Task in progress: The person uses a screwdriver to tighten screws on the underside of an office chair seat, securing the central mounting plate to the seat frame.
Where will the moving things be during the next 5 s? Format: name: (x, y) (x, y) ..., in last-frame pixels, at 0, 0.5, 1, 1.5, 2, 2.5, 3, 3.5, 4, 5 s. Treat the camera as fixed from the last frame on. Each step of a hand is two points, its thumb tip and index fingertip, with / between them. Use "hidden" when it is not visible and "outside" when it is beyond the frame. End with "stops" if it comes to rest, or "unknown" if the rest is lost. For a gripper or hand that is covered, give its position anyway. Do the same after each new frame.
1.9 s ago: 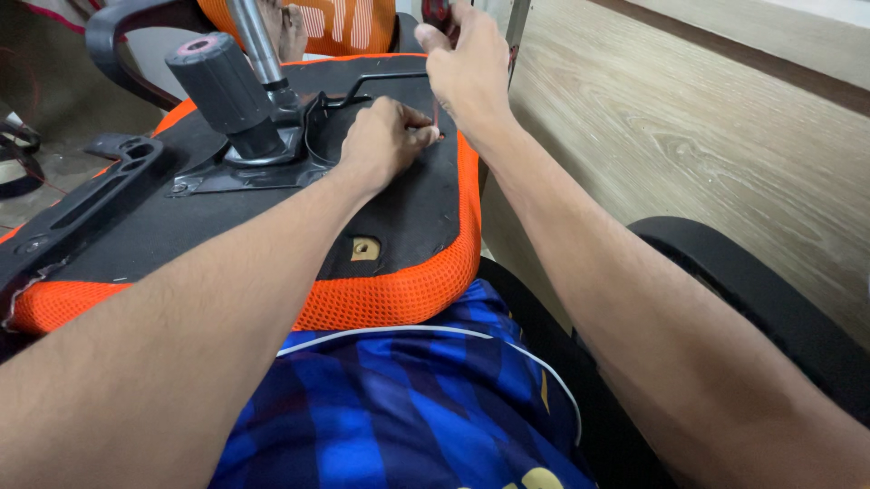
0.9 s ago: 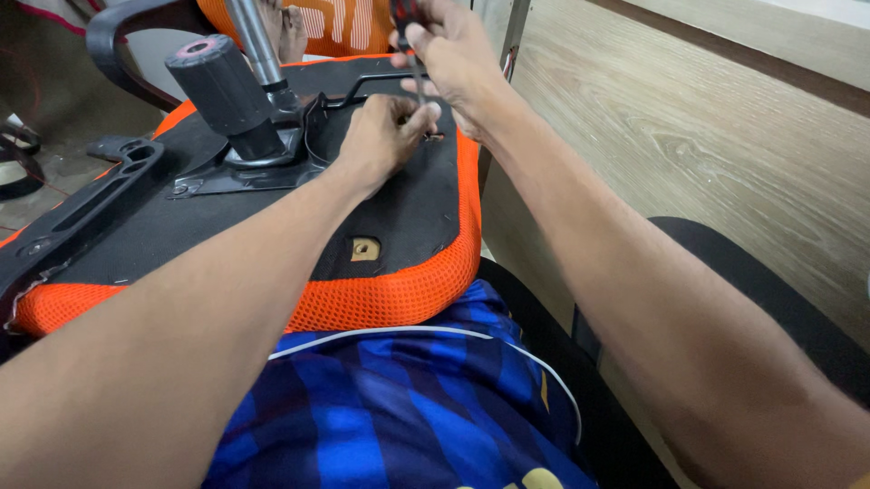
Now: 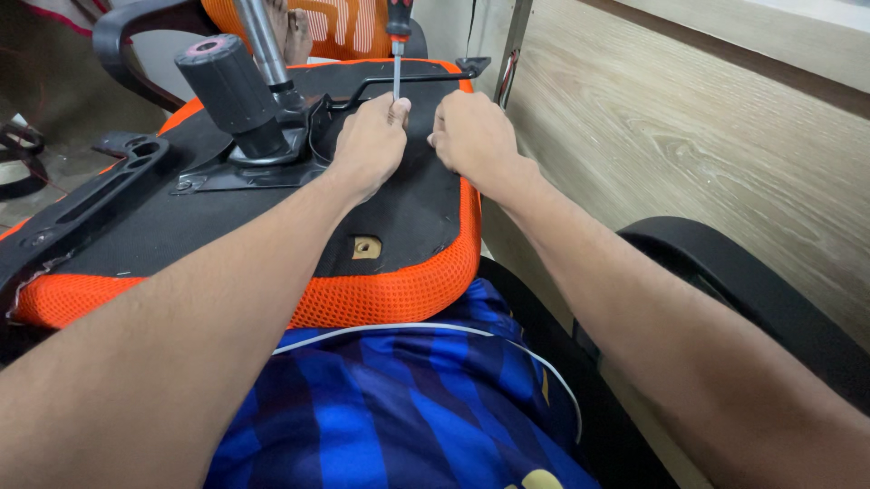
red and black screwdriver: (398, 45) (407, 51) (408, 50) (413, 54) (409, 52) (410, 52) (413, 54) (412, 54) (415, 51) (419, 56)

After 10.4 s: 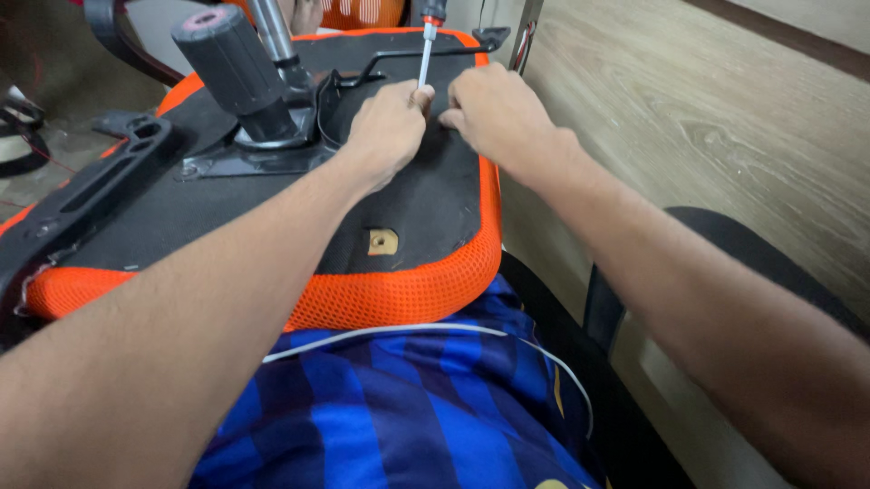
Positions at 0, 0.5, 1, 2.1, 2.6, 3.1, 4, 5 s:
red and black screwdriver: (431, 30) (434, 29) (436, 27) (437, 34) (435, 35) (437, 33) (428, 28) (490, 54)
left hand: (425, 90)/(424, 123) (426, 88)/(424, 122) (428, 89)/(426, 123) (429, 94)/(427, 128) (428, 94)/(425, 125) (431, 93)/(428, 120) (426, 87)/(426, 123) (440, 113)/(441, 115)
right hand: (446, 122)/(463, 117) (446, 124)/(463, 117) (448, 124)/(462, 116) (449, 129)/(466, 123) (450, 130)/(461, 123) (452, 130)/(461, 120) (457, 128)/(457, 119) (467, 53)/(449, 68)

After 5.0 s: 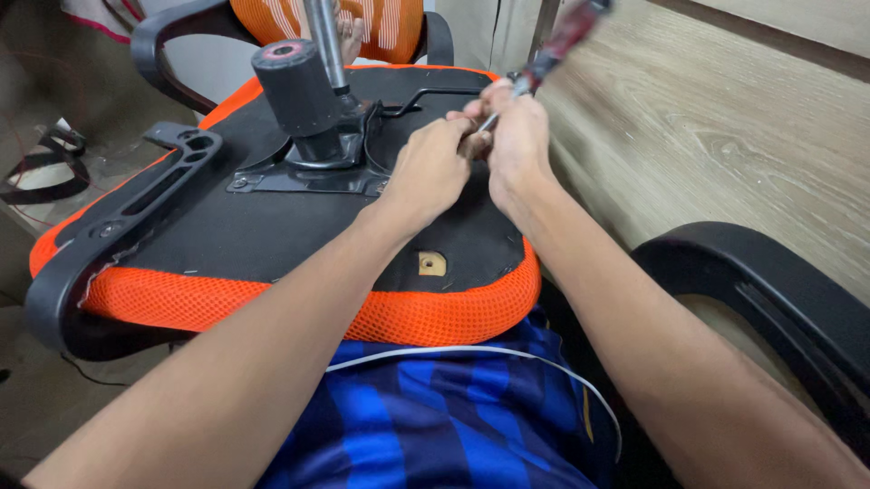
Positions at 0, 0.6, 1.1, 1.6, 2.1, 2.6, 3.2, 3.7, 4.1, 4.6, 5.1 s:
red and black screwdriver: (527, 82) (484, 75) (495, 114) (502, 116) (503, 129) (495, 118) (561, 64) (525, 60) (523, 59) (511, 60) (506, 65)
orange and black office chair seat: (326, 201) (330, 196) (331, 200) (346, 199) (336, 199) stops
left hand: (479, 136)/(478, 138) (175, 151)/(138, 181) (217, 177)/(176, 175) (225, 180)/(180, 178) (216, 180)/(172, 166) (213, 175)/(169, 155) (452, 137)/(482, 124) (476, 117)/(477, 127) (471, 117)/(477, 128) (481, 121)/(482, 129) (497, 138)/(492, 130)
right hand: (503, 80)/(485, 94) (483, 102)/(473, 114) (497, 137)/(502, 136) (503, 133)/(508, 130) (503, 148)/(512, 143) (498, 135)/(503, 136) (537, 73)/(528, 83) (514, 73)/(508, 89) (512, 67)/(502, 80) (498, 74)/(494, 82) (503, 83)/(498, 71)

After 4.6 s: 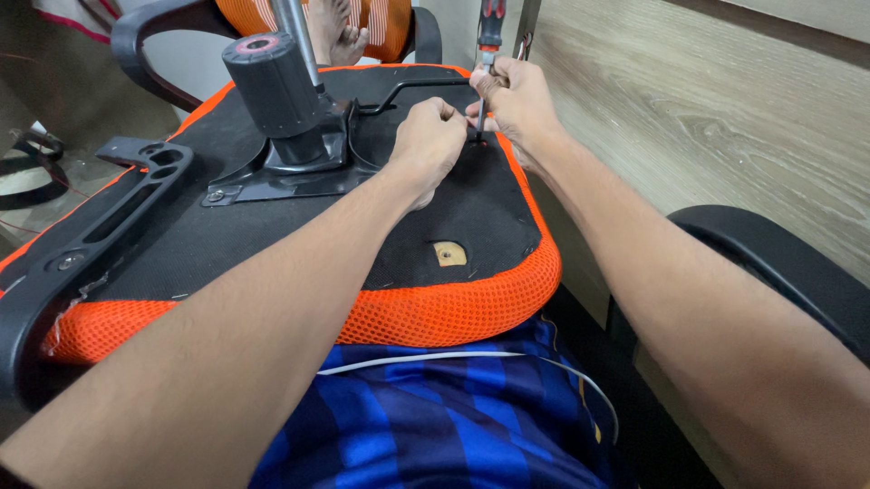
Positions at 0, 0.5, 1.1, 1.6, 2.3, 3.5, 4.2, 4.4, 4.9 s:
red and black screwdriver: (487, 57) (482, 62) (495, 55) (486, 57) (490, 56) (476, 46) (474, 41) (475, 41) (473, 34)
left hand: (460, 120)/(461, 128) (477, 137)/(472, 129) (481, 135)/(464, 130) (481, 127)/(472, 125) (476, 119)/(472, 112) (474, 123)/(463, 120) stops
right hand: (474, 71)/(470, 80) (480, 80)/(474, 68) (469, 88)/(481, 91) (476, 87)/(480, 74) (474, 68)/(488, 54) (458, 56)/(473, 39) (467, 47)/(481, 27) (475, 42)/(471, 20) (461, 34)/(469, 22)

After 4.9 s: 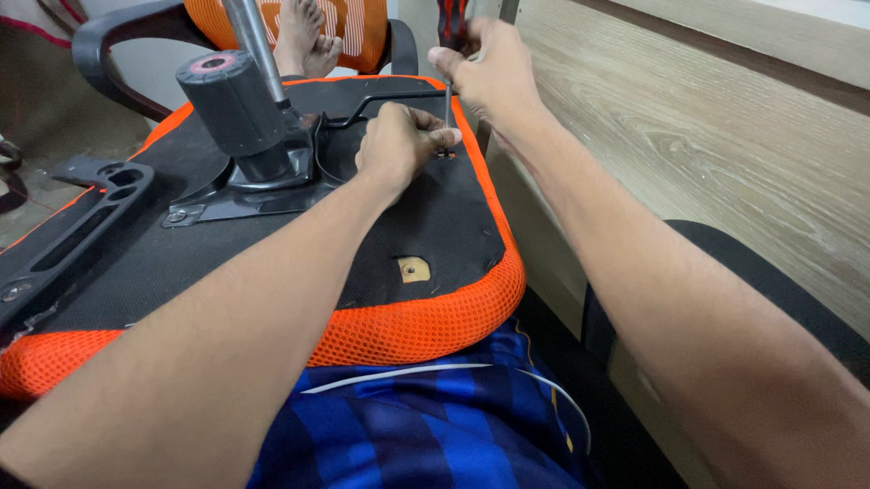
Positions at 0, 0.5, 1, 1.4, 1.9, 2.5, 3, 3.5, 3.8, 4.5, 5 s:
red and black screwdriver: (451, 57) (449, 60) (454, 63) (449, 64) (454, 71) (454, 72) (451, 75) (448, 72) (447, 74) (451, 77) (452, 87)
right hand: (439, 57)/(447, 45) (434, 56)/(447, 43) (446, 55)/(455, 35) (448, 61)/(449, 21) (451, 60)/(461, 47) (451, 61)/(462, 51) (442, 62)/(465, 55) (435, 67)/(454, 57) (452, 65)/(451, 58) (453, 58)/(457, 64) (446, 61)/(459, 72)

